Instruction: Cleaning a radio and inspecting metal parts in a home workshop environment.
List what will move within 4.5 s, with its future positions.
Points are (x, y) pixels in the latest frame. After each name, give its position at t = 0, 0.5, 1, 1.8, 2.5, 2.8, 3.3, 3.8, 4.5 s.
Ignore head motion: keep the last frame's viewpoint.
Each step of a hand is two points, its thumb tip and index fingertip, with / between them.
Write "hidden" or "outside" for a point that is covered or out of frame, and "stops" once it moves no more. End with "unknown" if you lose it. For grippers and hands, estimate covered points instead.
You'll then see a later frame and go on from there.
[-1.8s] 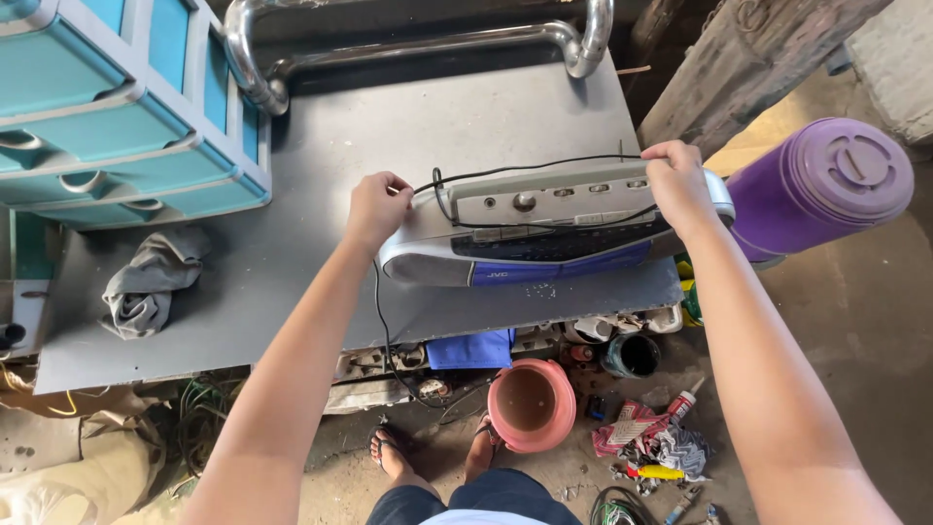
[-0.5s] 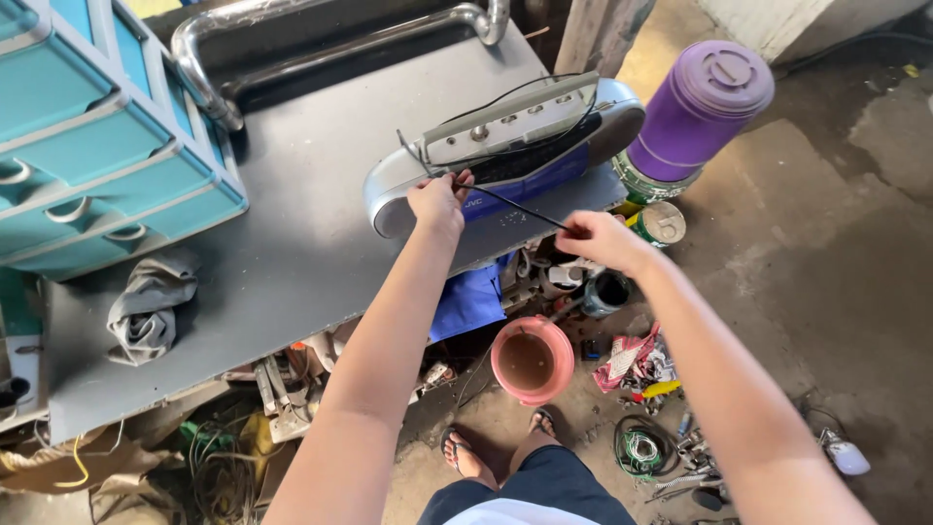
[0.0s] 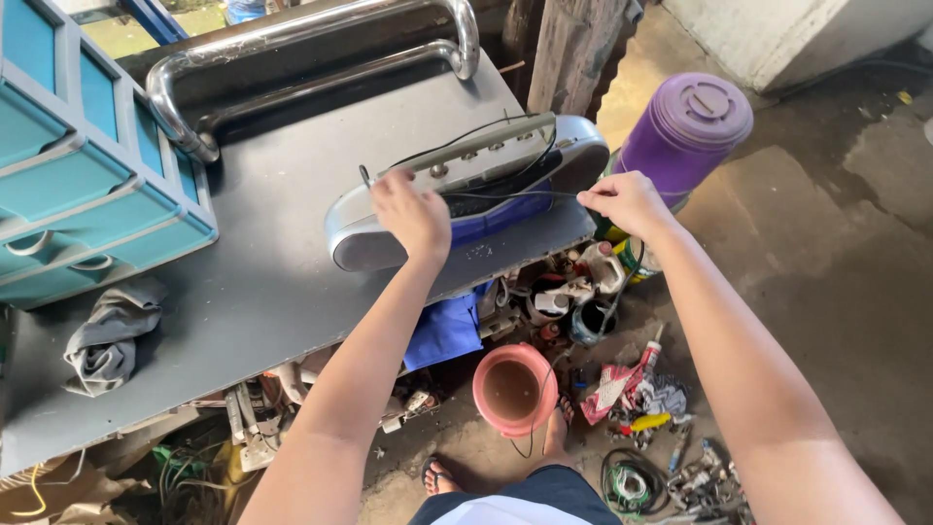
black power cord: (496, 191) (475, 183) (490, 180) (483, 168) (419, 176) (411, 190) (407, 213) (457, 220) (502, 216)
left hand: (426, 192)/(410, 176) (527, 170)/(533, 166) (529, 163)/(521, 144) (490, 157)/(496, 123) (362, 197)/(366, 185) (358, 227)/(357, 216) (396, 251)/(380, 245) (455, 225)/(459, 220) (593, 219)/(582, 216)
right hand: (583, 195)/(590, 191) (596, 191)/(597, 197) (586, 128)/(581, 132) (516, 115)/(512, 111) (521, 149)/(500, 153) (528, 139)/(510, 146) (510, 136)/(507, 120) (508, 241)/(498, 237) (600, 185)/(600, 186)

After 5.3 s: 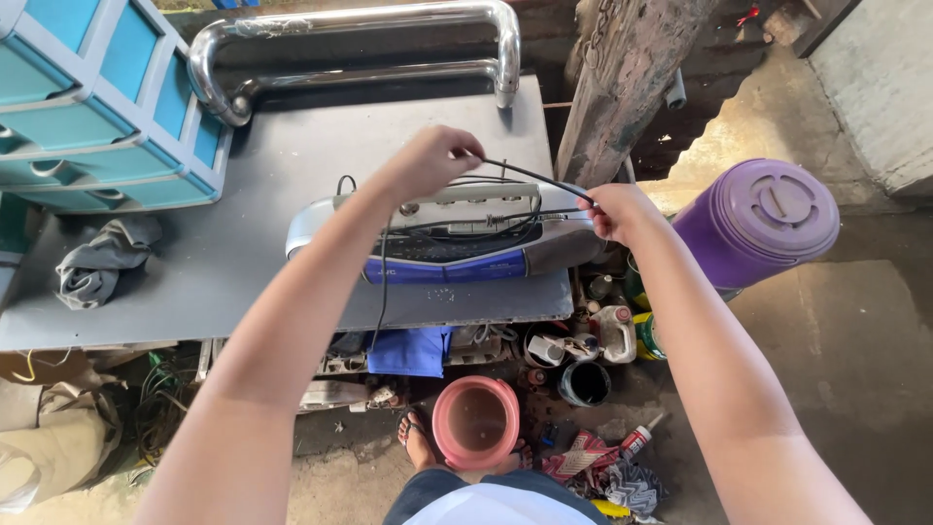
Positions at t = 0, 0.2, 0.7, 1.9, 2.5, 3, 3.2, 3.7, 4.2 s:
black power cord: (488, 190) (481, 181) (457, 186) (445, 204) (465, 219) (502, 199) (522, 186) (476, 190) (446, 187)
left hand: (479, 161)/(484, 157) (454, 148)/(456, 146) (436, 176)/(437, 180) (412, 255)/(387, 225) (453, 217)/(448, 214) (521, 185)/(510, 148) (543, 201)/(526, 162) (544, 219)/(556, 181) (502, 178)/(502, 172)
right hand: (587, 199)/(585, 203) (579, 185)/(578, 193) (534, 165)/(535, 165) (565, 147)/(578, 143) (481, 270)/(472, 269) (594, 231)/(595, 230) (625, 178)/(637, 174) (584, 136)/(593, 113) (484, 127)/(478, 108)

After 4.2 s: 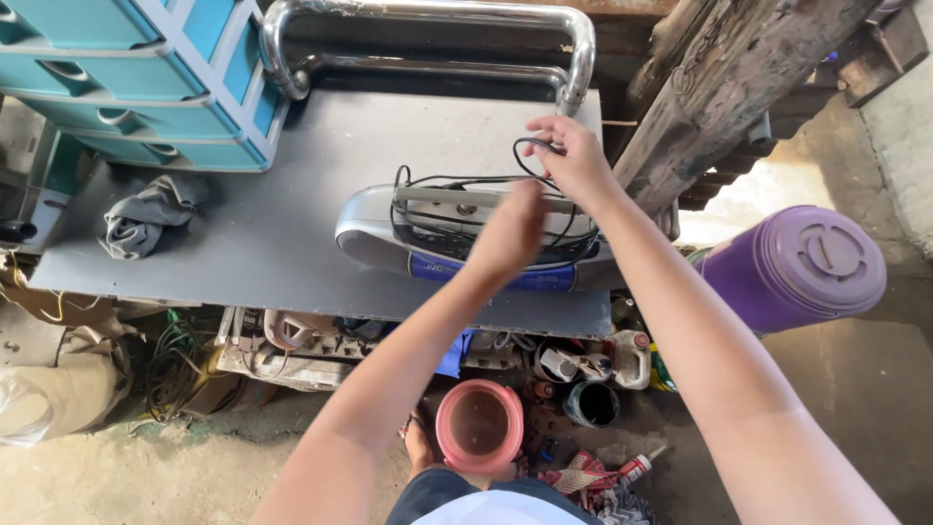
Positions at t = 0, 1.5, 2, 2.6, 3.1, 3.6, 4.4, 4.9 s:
black power cord: (481, 209) (510, 193) (501, 189) (487, 179) (498, 223) (495, 225) (478, 216) (490, 218)
left hand: (543, 209)/(543, 202) (468, 120)/(466, 120) (444, 102)/(440, 100) (417, 41)/(416, 31) (399, 203)/(412, 200) (438, 220)/(446, 221) (467, 218)/(438, 224) (461, 212)/(464, 216)
right hand: (531, 153)/(528, 132) (604, 187)/(610, 201) (622, 204)/(604, 184) (614, 213)/(599, 201) (631, 215)/(613, 184) (448, 270)/(452, 248) (493, 204)/(488, 200) (504, 222)/(504, 215)

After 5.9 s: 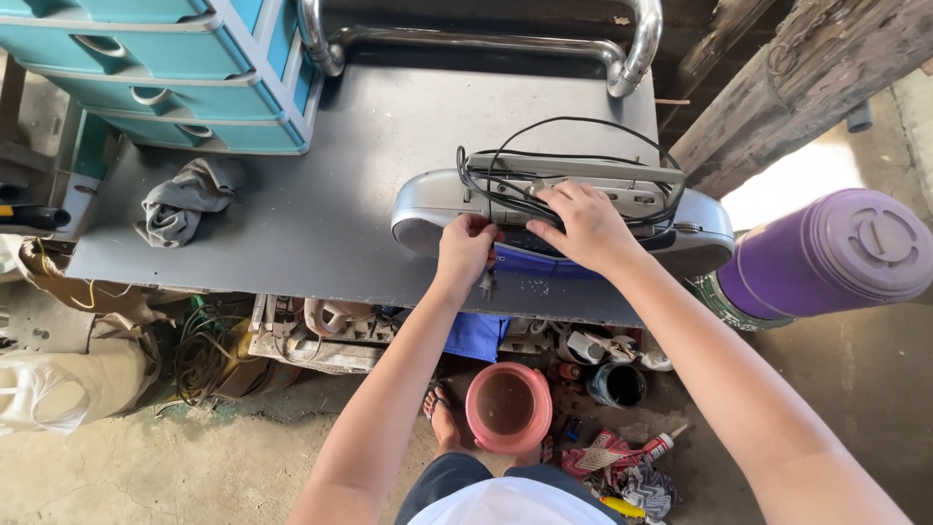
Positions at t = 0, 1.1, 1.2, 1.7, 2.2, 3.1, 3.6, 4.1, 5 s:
black power cord: (525, 193) (519, 205) (516, 201) (533, 204) (562, 229) stops
left hand: (493, 224)/(494, 222) (503, 231)/(482, 211) (503, 230)/(481, 210) (479, 216)/(444, 166) (490, 189)/(482, 162) (482, 196)/(458, 165) (457, 219)/(452, 221) (455, 238)/(443, 231) (585, 217)/(561, 189)
right hand: (531, 227)/(539, 194) (481, 166)/(478, 163) (462, 168)/(465, 167) (464, 169)/(492, 129) (637, 175)/(640, 173) (667, 217)/(692, 193) (687, 240)/(700, 219) (623, 245)/(632, 225) (611, 298)/(635, 285)

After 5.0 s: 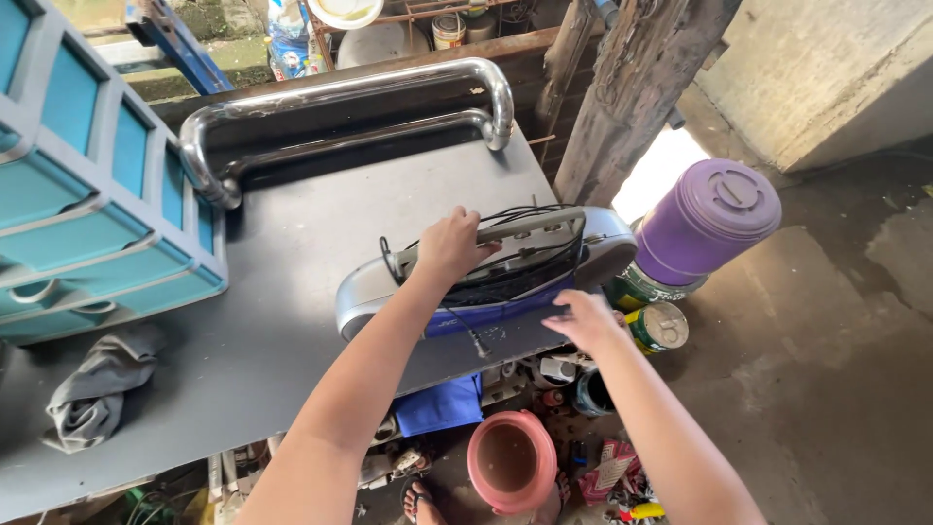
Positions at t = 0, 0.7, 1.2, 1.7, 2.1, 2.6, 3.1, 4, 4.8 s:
silver and blue JVC radio: (488, 273) (440, 222) (434, 172) (430, 163) (429, 158) (433, 159) (452, 141) (452, 141) hidden
left hand: (501, 249)/(471, 233) (444, 188)/(417, 188) (440, 134)/(417, 129) (429, 128)/(407, 102) (316, 208)/(279, 193) (325, 214)/(293, 186) (353, 214)/(326, 186) (713, 467)/(735, 446) outside
right hand: (553, 308)/(568, 288) (488, 244)/(492, 235) (483, 192)/(484, 189) (477, 189)/(475, 185) (487, 203)/(487, 203) (462, 234)/(473, 216) (488, 228)/(496, 211) outside/(793, 496) outside

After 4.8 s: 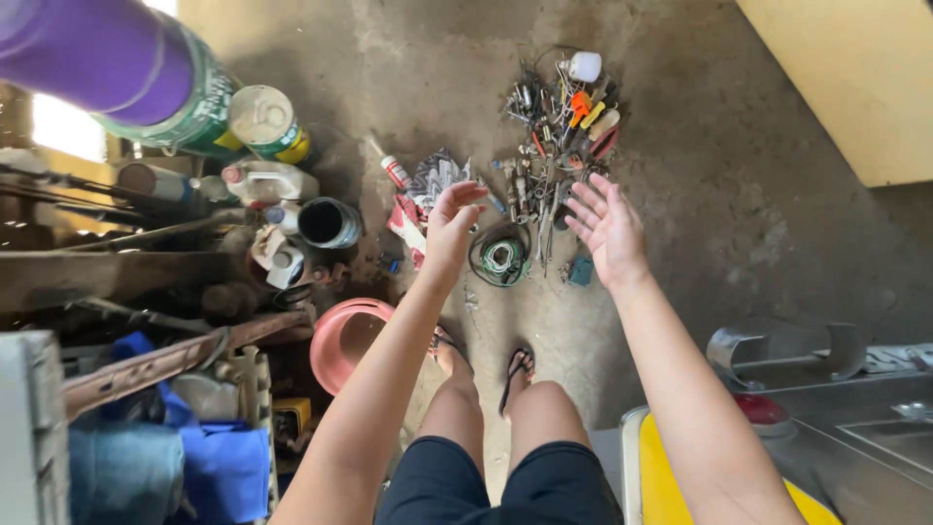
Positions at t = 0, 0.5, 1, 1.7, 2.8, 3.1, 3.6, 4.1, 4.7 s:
metal pipe fitting with blue-gray end: (493, 200) (493, 200) (484, 160) (489, 176) (503, 181) (502, 183) (503, 182) (516, 177) (514, 183)
rusty pipe with blue valve: (512, 191) (512, 191) (512, 191) (512, 191) (512, 191) (512, 191) (524, 179) stops
gray metal pipe fitting: (523, 191) (523, 191) (523, 191) (525, 177) (536, 175) (529, 178) (535, 186) (541, 200) (538, 196)
left hand: (472, 210)/(477, 185) (489, 188)/(494, 178) (495, 171)/(493, 169) (507, 187)/(489, 187) (511, 203)/(506, 194) (511, 205)/(505, 196) (512, 199)/(511, 194) (521, 201)/(520, 191) (520, 193)/(515, 187)
right hand: (616, 184)/(592, 172) (551, 185)/(549, 180) (529, 177)/(529, 172) (521, 183)/(530, 167) (524, 171)/(540, 167) (517, 179)/(533, 177) (525, 180)/(524, 182) (531, 189)/(529, 186) (520, 191)/(520, 183)

